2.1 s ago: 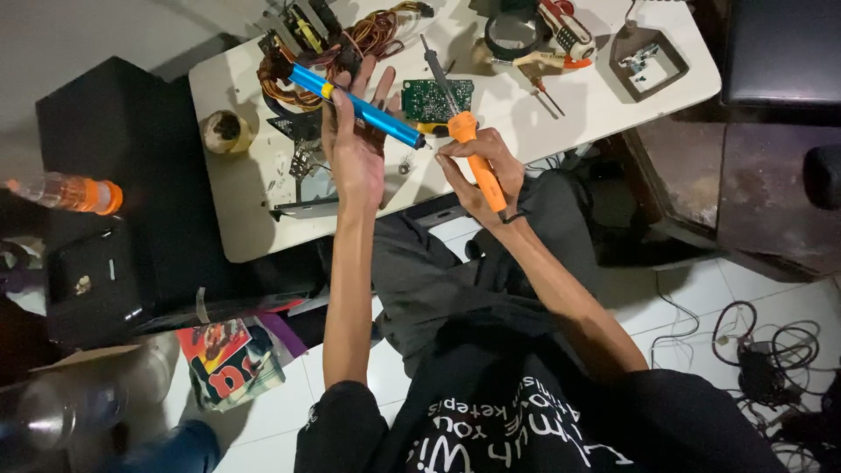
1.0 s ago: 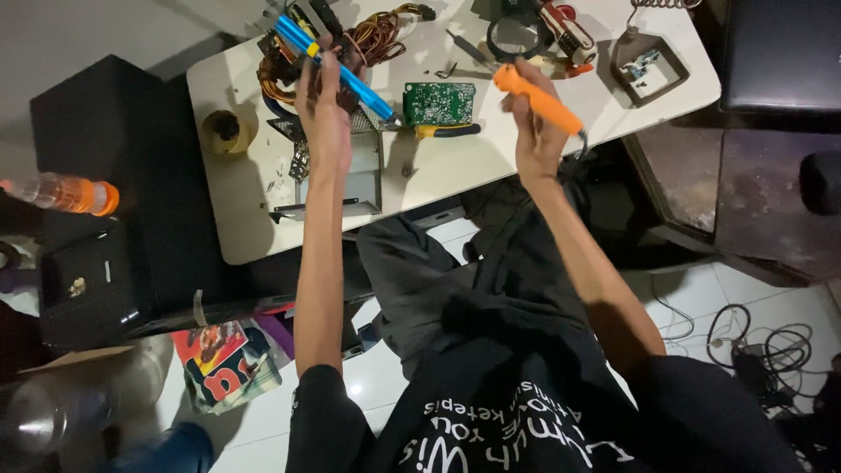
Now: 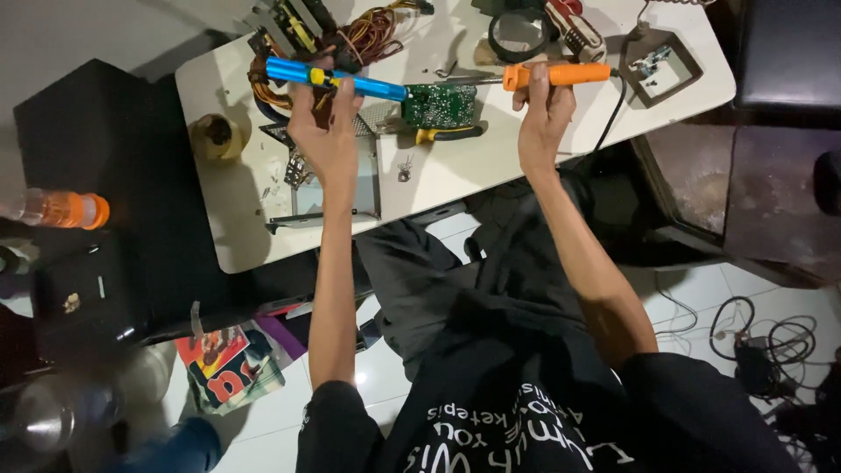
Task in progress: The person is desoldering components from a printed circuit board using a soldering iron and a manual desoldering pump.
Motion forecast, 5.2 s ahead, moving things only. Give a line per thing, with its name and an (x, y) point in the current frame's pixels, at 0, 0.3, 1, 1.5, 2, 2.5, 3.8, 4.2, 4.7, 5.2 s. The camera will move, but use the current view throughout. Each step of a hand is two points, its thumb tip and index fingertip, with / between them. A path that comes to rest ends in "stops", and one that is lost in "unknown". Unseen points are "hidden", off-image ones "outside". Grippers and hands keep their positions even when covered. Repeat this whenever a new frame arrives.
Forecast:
blue desoldering pump: (336, 80) (340, 92) (348, 92) (351, 92) (353, 92) (357, 92) (366, 97) (365, 97) (350, 100) (357, 173)
orange soldering iron: (524, 76) (518, 68) (517, 75) (515, 74) (515, 75) (514, 75) (513, 76) (513, 76) (526, 65) (479, 65)
left hand: (348, 82)/(332, 61) (351, 97)/(338, 83) (360, 98)/(342, 77) (364, 99)/(344, 78) (367, 99)/(348, 78) (370, 98)/(352, 78) (380, 104)/(364, 87) (380, 103)/(368, 89) (341, 99)/(338, 84) (284, 177)/(356, 186)
right hand: (541, 71)/(522, 74) (530, 59)/(524, 74) (530, 61)/(523, 76) (529, 61)/(520, 78) (528, 61)/(521, 83) (528, 61)/(521, 80) (525, 62)/(519, 83) (526, 62)/(518, 84) (541, 64)/(523, 55) (460, 114)/(466, 82)

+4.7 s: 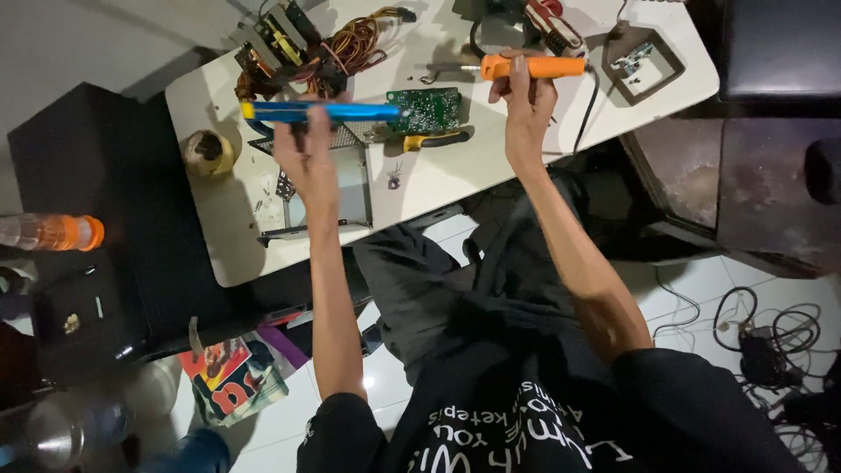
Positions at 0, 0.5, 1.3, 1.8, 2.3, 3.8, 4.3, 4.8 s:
blue desoldering pump: (328, 112) (338, 185) (371, 198) (392, 196) (335, 108) (327, 92) (333, 97) (342, 101)
orange soldering iron: (503, 67) (457, 69) (455, 74) (454, 74) (477, 62) (489, 83) (487, 75) (460, 114)
left hand: (319, 111)/(316, 96) (264, 193)/(338, 198) (312, 187)/(363, 216) (371, 187)/(392, 172) (323, 100)/(324, 61) (334, 91)/(313, 76) (329, 98)/(319, 74) (329, 100)/(331, 80)
right hand: (518, 65)/(500, 57) (441, 119)/(444, 87) (437, 130)/(442, 92) (433, 130)/(441, 92) (465, 87)/(490, 37) (505, 69)/(502, 77) (485, 96)/(488, 68) (426, 156)/(453, 140)

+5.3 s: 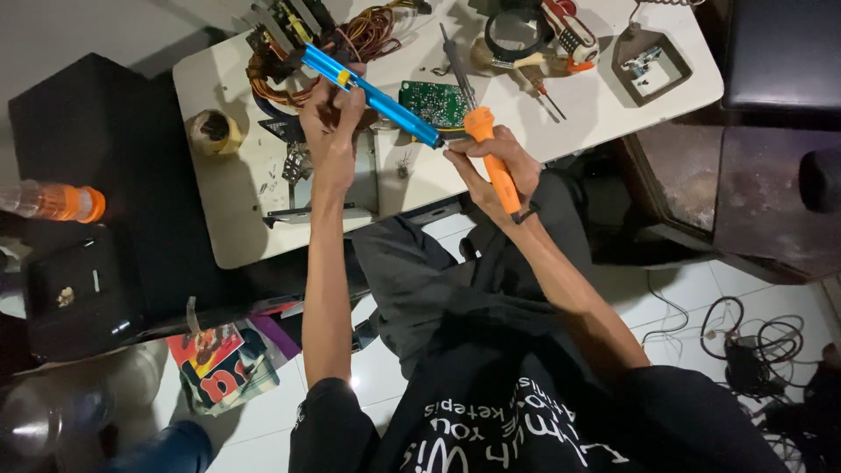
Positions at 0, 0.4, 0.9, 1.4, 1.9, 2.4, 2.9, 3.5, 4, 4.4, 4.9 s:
blue desoldering pump: (372, 97) (368, 104) (337, 88) (333, 82) (348, 81) stops
orange soldering iron: (481, 130) (491, 163) (502, 191) (514, 155) (511, 78) (507, 80) stops
left hand: (360, 91)/(364, 70) (358, 99)/(363, 75) (331, 84)/(320, 55) (334, 79)/(318, 56) (354, 84)/(331, 64) (361, 85)/(340, 64) (361, 85)/(339, 65) (351, 83)/(331, 76) (352, 84)/(331, 72) (352, 84)/(331, 74) (355, 84)/(330, 65)
right hand: (452, 151)/(478, 151) (458, 181)/(484, 183) (482, 200)/(494, 207) (514, 177)/(524, 136) (529, 67)/(520, 70) (525, 64)/(514, 78) (520, 64)/(514, 82) (518, 65)/(513, 87) (517, 64)/(513, 87) (517, 65)/(513, 80) (517, 64)/(513, 87)

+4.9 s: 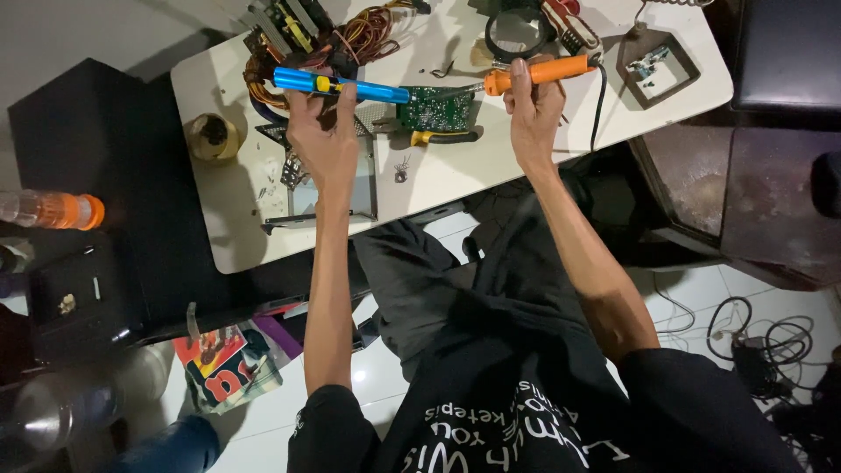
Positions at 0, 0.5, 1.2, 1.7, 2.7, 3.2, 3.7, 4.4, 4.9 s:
left hand: (352, 89)/(327, 70) (348, 88)/(326, 73) (351, 91)/(326, 80) (351, 89)/(329, 75) (349, 91)/(329, 77) (352, 94)/(330, 77) (352, 91)/(329, 76) (359, 94)/(339, 76) (362, 98)/(342, 81)

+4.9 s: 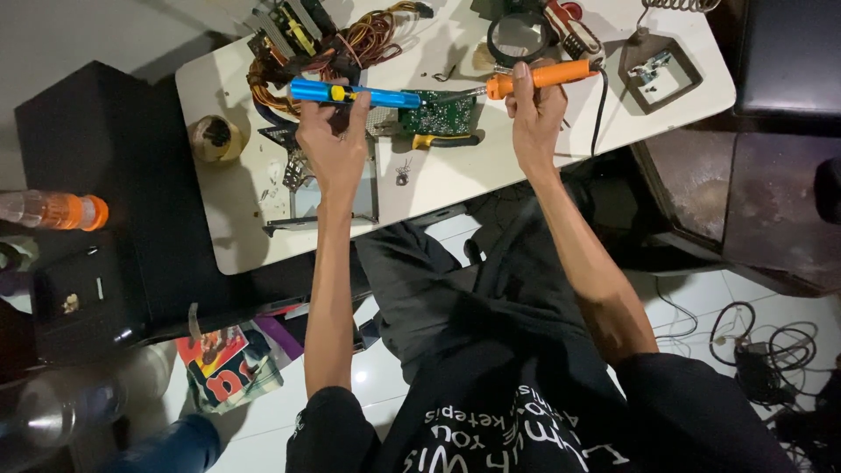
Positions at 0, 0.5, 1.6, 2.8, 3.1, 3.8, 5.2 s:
blue desoldering pump: (356, 95) (352, 100) (348, 183) (358, 122) (334, 71) (329, 83) (345, 97)
orange soldering iron: (506, 85) (508, 86) (512, 61) (512, 65) (510, 67) (520, 72) (512, 72)
left hand: (365, 99)/(345, 82) (363, 100)/(347, 90) (265, 170)/(331, 201) (361, 108)/(345, 77) (324, 49)/(336, 23) (332, 62)/(327, 50) (340, 91)/(339, 79)
right hand: (520, 70)/(515, 94) (523, 70)/(520, 88) (492, 85)/(501, 76) (513, 80)/(518, 49) (502, 82)/(515, 51) (531, 70)/(516, 62) (520, 64)/(509, 63)

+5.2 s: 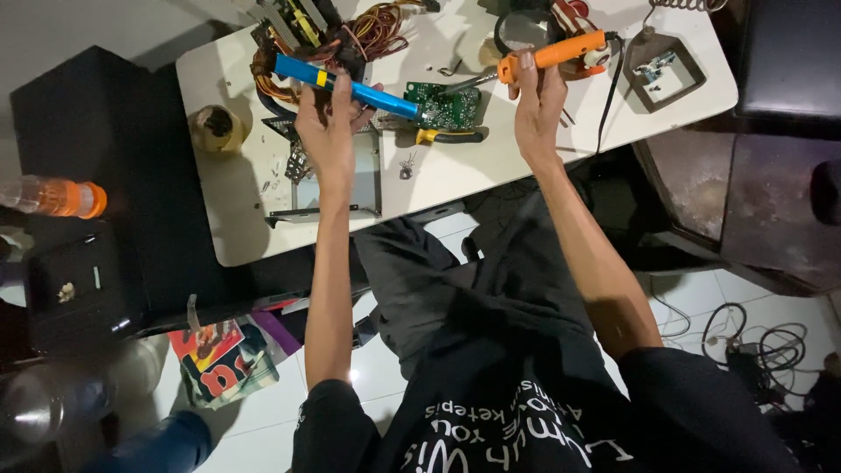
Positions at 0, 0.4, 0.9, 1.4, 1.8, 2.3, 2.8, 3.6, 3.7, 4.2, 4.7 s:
blue desoldering pump: (348, 88) (355, 92) (359, 96) (344, 99) (331, 88) (353, 88) stops
orange soldering iron: (516, 67) (516, 80) (478, 118) (496, 151) (519, 122) (527, 53) (510, 70) stops
left hand: (344, 82)/(342, 70) (352, 89)/(348, 70) (348, 95)/(355, 74) (333, 94)/(343, 78) (338, 86)/(328, 75) (365, 90)/(349, 75) stops
right hand: (525, 59)/(514, 58) (500, 104)/(502, 82) (441, 143)/(466, 138) (462, 169)/(485, 165) (505, 141)/(515, 128) (541, 52)/(519, 38) (521, 60)/(516, 80) (518, 52)/(517, 75) stops

